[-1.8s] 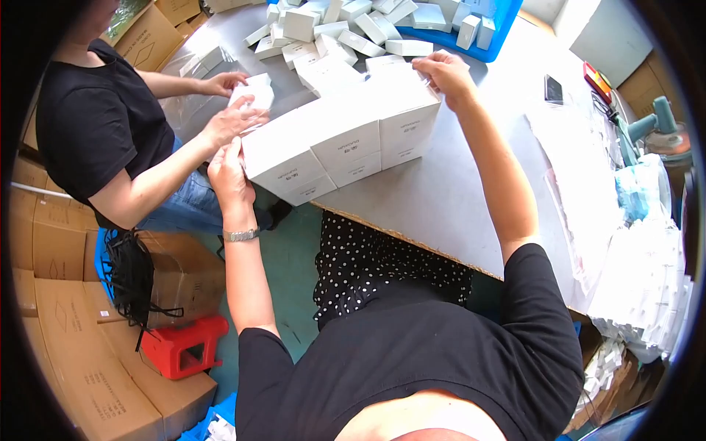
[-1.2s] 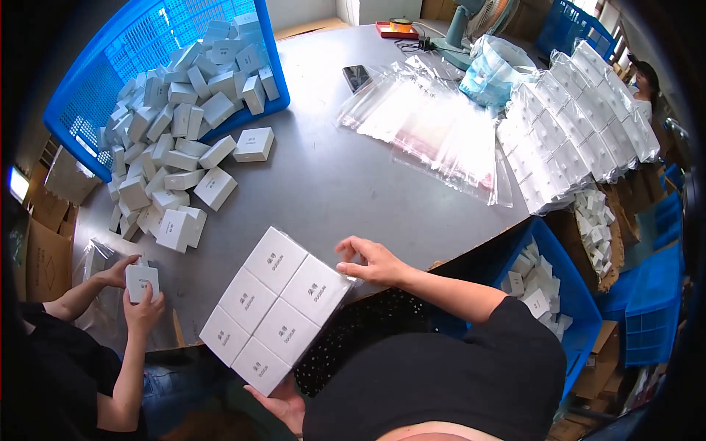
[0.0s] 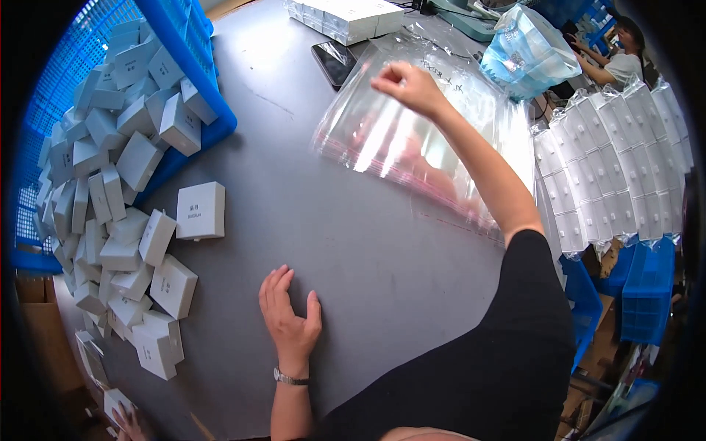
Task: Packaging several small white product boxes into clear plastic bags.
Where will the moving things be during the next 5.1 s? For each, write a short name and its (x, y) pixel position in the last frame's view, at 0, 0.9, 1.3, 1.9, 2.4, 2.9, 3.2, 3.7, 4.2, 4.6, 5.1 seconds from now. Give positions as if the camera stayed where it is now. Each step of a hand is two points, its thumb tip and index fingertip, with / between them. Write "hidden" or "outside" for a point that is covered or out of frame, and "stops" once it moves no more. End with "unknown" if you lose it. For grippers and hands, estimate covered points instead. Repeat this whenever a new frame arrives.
clear plastic bag: (419, 127) (436, 119) (450, 189) (270, 379) (270, 379) (270, 379) (277, 374) (262, 367) (261, 378) (262, 388) (260, 392)
small white box: (201, 211) (201, 211) (201, 211) (206, 185) (296, 263) (313, 410) (380, 272) (382, 277) (378, 251) (382, 228) (390, 369)
small white box: (173, 287) (173, 287) (173, 287) (173, 287) (198, 293) (315, 403) (374, 297) (388, 299) (379, 274) (389, 255) (382, 375)
left hand: (307, 296)/(289, 272) (287, 370)/(283, 361) (263, 380)/(258, 350) (222, 365)/(175, 364) (162, 284)/(192, 258) (271, 393)/(295, 353) (306, 373)/(265, 355) (300, 371)/(291, 371) (277, 385)/(277, 379) (281, 394)/(275, 380) (281, 391)/(276, 373)
right hand: (369, 88)/(379, 83) (405, 120)/(410, 115) (376, 188)/(367, 191) (214, 211)/(200, 176) (305, 294)/(285, 246) (348, 407)/(311, 417) (385, 291)/(371, 278) (351, 374)/(325, 368) (368, 266)/(388, 227) (397, 253)/(391, 223) (421, 391)/(400, 348)

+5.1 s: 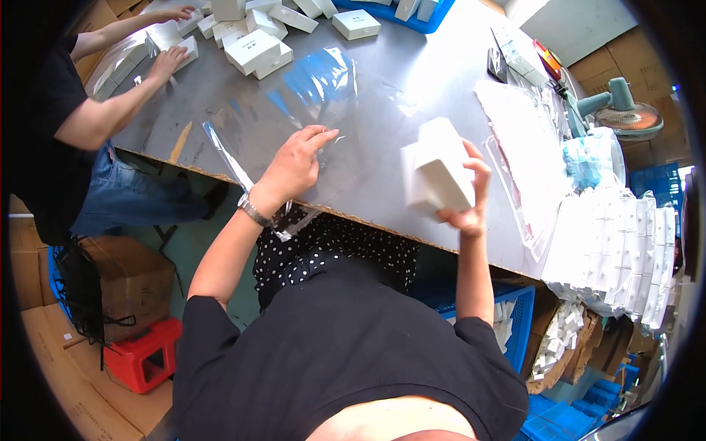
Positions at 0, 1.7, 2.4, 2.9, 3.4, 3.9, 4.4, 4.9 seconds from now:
clear plastic bag: (303, 132) (340, 129) (299, 119) (277, 144) (296, 137) (305, 132) (315, 133) (298, 134)
small white box: (446, 163) (351, 74) (285, 71) (308, 79) (336, 61) stops
small white box: (419, 182) (337, 92) (277, 91) (300, 104) (319, 100) stops
small white box: (356, 23) (356, 23) (356, 23) (356, 23) (356, 23) (343, 37) (394, 81) (402, 85)
small white box: hidden outside outside outside outside outside (361, 27) (416, 63)
left hand: (310, 153)/(334, 131) (314, 208)/(340, 165) (295, 220)/(330, 177) (276, 249)/(293, 204) (281, 241)/(296, 201) (285, 239)/(298, 200) (275, 239)/(287, 198) (268, 226)/(285, 187)
right hand: (439, 215)/(458, 159) (337, 107)/(357, 73) (290, 111)/(292, 70) (313, 113)/(309, 80) (358, 218)/(341, 206) (310, 41)/(327, 28) (353, 35)/(368, 16) (409, 88)/(425, 58)

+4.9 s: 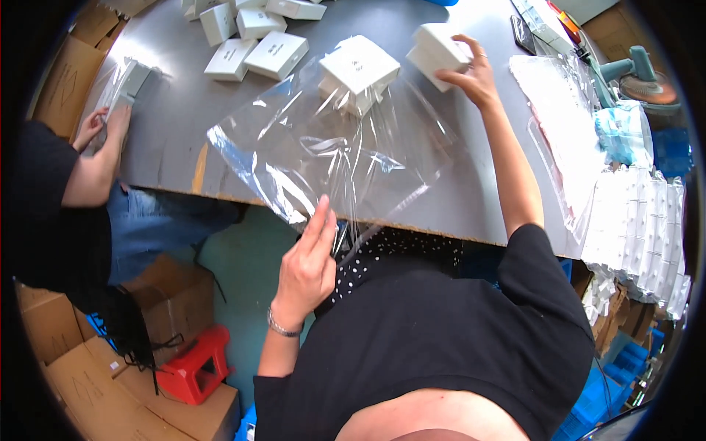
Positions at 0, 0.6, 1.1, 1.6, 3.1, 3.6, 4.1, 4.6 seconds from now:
clear plastic bag: (336, 149) (358, 135) (348, 121) (353, 131) (319, 170) (319, 170) (372, 156) (350, 142)
small white box: (430, 68) (318, 119) (313, 108) (344, 115) stops
small white box: (443, 44) (324, 94) (322, 81) (334, 83) stops
small white box: (276, 54) (276, 54) (276, 54) (276, 54) (365, 115) (486, 207) (476, 205) (375, 162)
small white box: hidden hidden (285, 14) (285, 14) (417, 114) (482, 233) (448, 216) (373, 193)
left hand: (320, 252)/(334, 210) (368, 245)/(384, 198) (359, 228)/(367, 183) (359, 235)/(362, 195) (348, 110)/(348, 76) (486, 213)/(471, 169) (358, 231)/(374, 213) (346, 221)/(348, 187)
right hand: (442, 75)/(453, 39) (330, 141)/(330, 89) (348, 141)/(339, 124) (411, 228)/(388, 218) (396, 157)/(399, 56) (465, 234)/(497, 194) (463, 234)/(490, 193) (380, 197)/(390, 140)

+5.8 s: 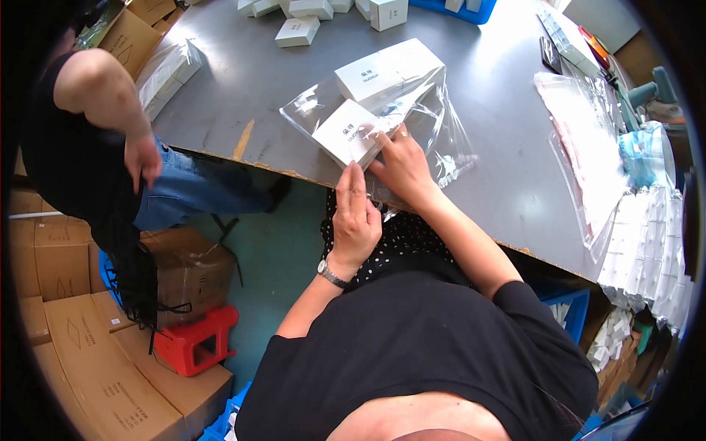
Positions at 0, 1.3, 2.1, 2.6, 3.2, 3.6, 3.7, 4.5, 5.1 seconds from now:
clear plastic bag: (386, 121) (359, 111) (364, 126) (364, 126) (364, 126) (364, 126) (364, 126) (364, 126) (371, 119)
small white box: (350, 132) (295, 113) stops
small white box: hidden (386, 10) (386, 10) (396, 16) (441, 44) (471, 145) (477, 150) (455, 158) (482, 197)
small white box: hidden hidden hidden (473, 35) (507, 130) (525, 164) (519, 177) (499, 162) (498, 177)
left hand: (364, 200)/(354, 163) (340, 214)/(349, 188) (330, 50)/(305, 29) (392, 36)/(369, 11) (430, 31)/(424, 32) (455, 155)/(462, 115) (462, 173)/(468, 126) (441, 165)/(461, 154) (363, 176)/(385, 155)
right hand: (362, 163)/(362, 127) (368, 211)/(349, 196) outside (451, 78)/(451, 69) (491, 130)/(491, 112) (509, 175)/(525, 146) (499, 192)/(518, 156) (471, 187)/(504, 147) (481, 212)/(500, 173)

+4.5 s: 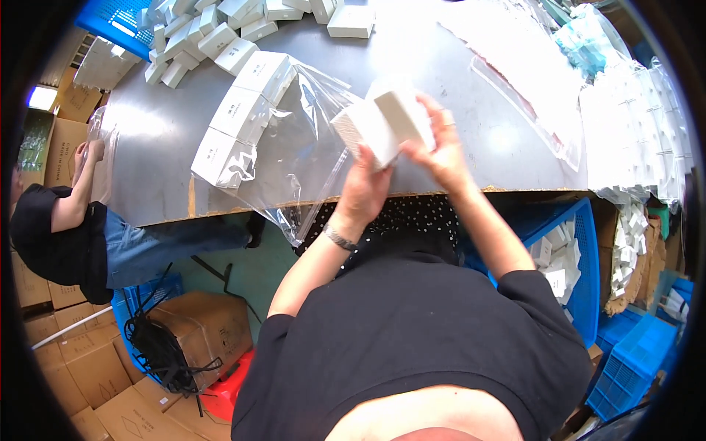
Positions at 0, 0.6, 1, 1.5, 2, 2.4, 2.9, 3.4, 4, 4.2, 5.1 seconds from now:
clear plastic bag: (281, 143) (280, 132) (269, 130) (271, 130) (284, 116) (284, 116) (284, 116) (259, 131) (267, 128) (278, 130) (278, 130)
small white box: (364, 132) (416, 156) hidden hidden hidden hidden hidden hidden hidden hidden hidden
small white box: (404, 116) (414, 130) (293, 83) (286, 79) (279, 82) stops
small white box: (351, 21) (351, 21) (351, 21) (351, 21) (356, 24) (402, 62) (382, 45) (306, 191) hidden hidden hidden
small white box: (324, 8) (324, 8) (324, 8) (324, 8) (324, 8) outside (398, 31) (316, 156) (258, 122) stops
small white box: hidden hidden hidden hidden outside outside outside outside outside outside (386, 107)
small white box: hidden hidden (234, 56) (234, 56) (234, 56) (234, 56) (234, 56) (234, 56) (234, 56) (234, 56) (388, 81)
left hand: (352, 145)/(377, 123) (292, 188)/(301, 160) (283, 189)/(303, 148) (287, 208)/(290, 192) (251, 167)/(240, 151) (350, 18)/(338, 1) (378, 106)/(362, 67) (268, 163)/(262, 160) (279, 179)/(271, 167) (246, 57)/(238, 58) (307, 135)/(280, 100)
right hand: (396, 152)/(416, 97) (425, 170)/(426, 123) (304, 121)/(305, 79) (307, 121)/(323, 91) (362, 44)/(359, 16) (408, 89)/(413, 52) (382, 50)/(409, 25) (341, 181)/(323, 133) (327, 157)/(300, 132) (317, 31)/(316, 9) (409, 109)/(383, 67)

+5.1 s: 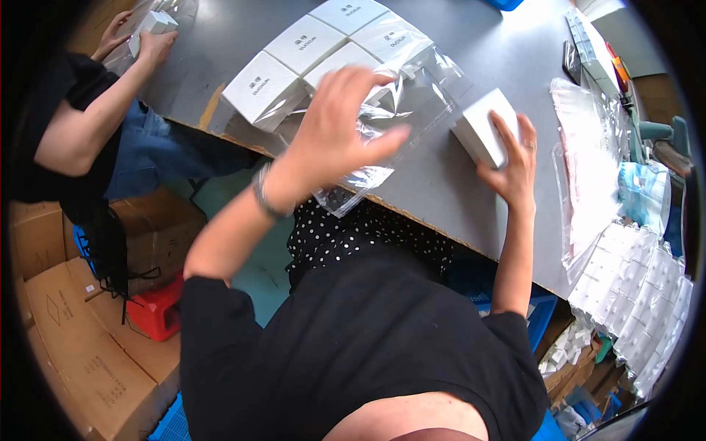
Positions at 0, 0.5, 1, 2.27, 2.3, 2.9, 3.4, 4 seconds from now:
clear plastic bag: (353, 94) (332, 81) (329, 91) (339, 101) (331, 94) (343, 103) (337, 94) (338, 96)
small white box: (472, 143) (353, 192) hidden hidden hidden hidden hidden hidden
small white box: (492, 125) (361, 150) (339, 148) (293, 130) stops
left hand: (396, 130)/(393, 75) (312, 171)/(311, 163) (317, 179)/(309, 174) (325, 204)/(319, 214) (320, 207)/(315, 217) (331, 118)/(335, 77) (296, 177)/(298, 180) (275, 174)/(296, 177)
right hand: (486, 156)/(495, 107) (385, 202)/(356, 147) (353, 189)/(339, 138) (331, 184)/(325, 176) (339, 191)/(331, 181) (359, 193)/(358, 185) (308, 192)/(305, 182) (315, 200)/(315, 193)

